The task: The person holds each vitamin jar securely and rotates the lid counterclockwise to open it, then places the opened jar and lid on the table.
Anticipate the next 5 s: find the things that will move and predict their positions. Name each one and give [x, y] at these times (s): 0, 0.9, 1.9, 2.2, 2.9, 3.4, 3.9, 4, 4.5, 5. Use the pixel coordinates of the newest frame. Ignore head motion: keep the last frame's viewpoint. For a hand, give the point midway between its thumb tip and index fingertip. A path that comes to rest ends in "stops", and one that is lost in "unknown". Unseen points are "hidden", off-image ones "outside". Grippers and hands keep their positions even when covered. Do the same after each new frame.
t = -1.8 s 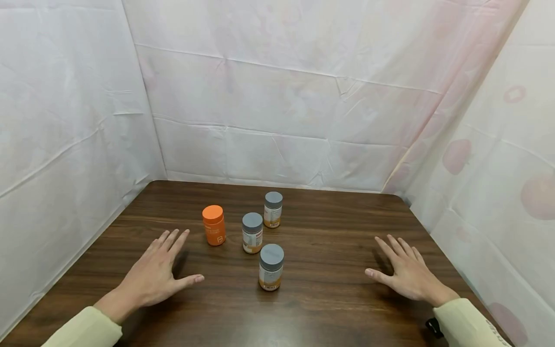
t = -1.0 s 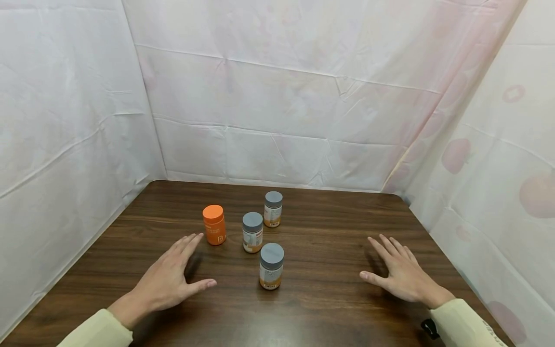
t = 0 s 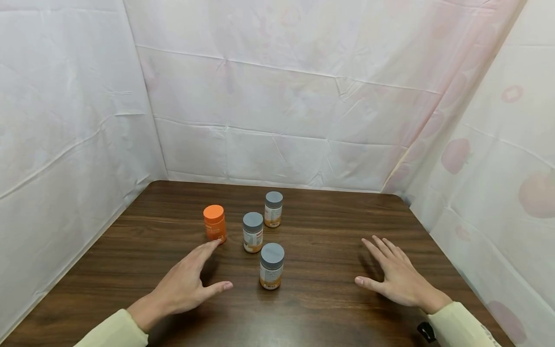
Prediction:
left hand: [222, 262] [242, 263] [256, 261] [260, 262] [266, 260] [270, 260] [273, 261] [274, 262] [275, 265] [276, 267]
right hand: [360, 260] [355, 263] [349, 266] unknown

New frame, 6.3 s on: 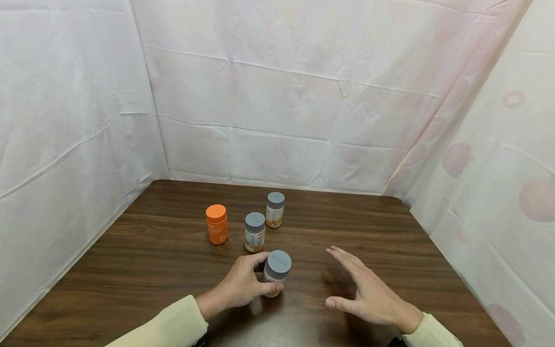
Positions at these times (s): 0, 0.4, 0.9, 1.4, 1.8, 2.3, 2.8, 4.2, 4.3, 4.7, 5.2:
grey vitamin jar with white and orange label: [275, 280] [276, 284] [278, 284] stops
grey jar lid: [278, 263] [281, 266] [285, 270] [291, 274] [293, 277] [295, 280] stops
left hand: [281, 275] [283, 279] [287, 284] [290, 288] [292, 292] [293, 296] stops
right hand: [328, 277] [324, 279] [318, 280] [314, 282] [308, 282] [302, 284] [296, 283] [292, 282] stops

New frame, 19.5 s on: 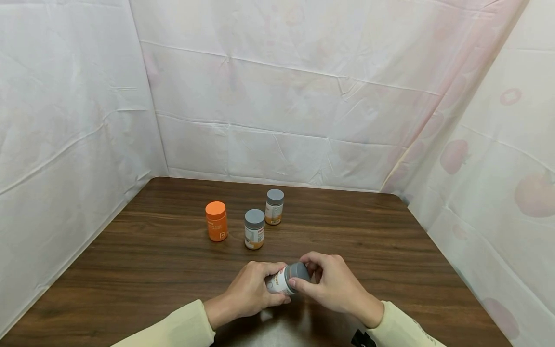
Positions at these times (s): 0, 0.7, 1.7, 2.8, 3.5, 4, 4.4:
right hand: [292, 278] [293, 280] [291, 278] [291, 277] [293, 282] [300, 281] [305, 279]

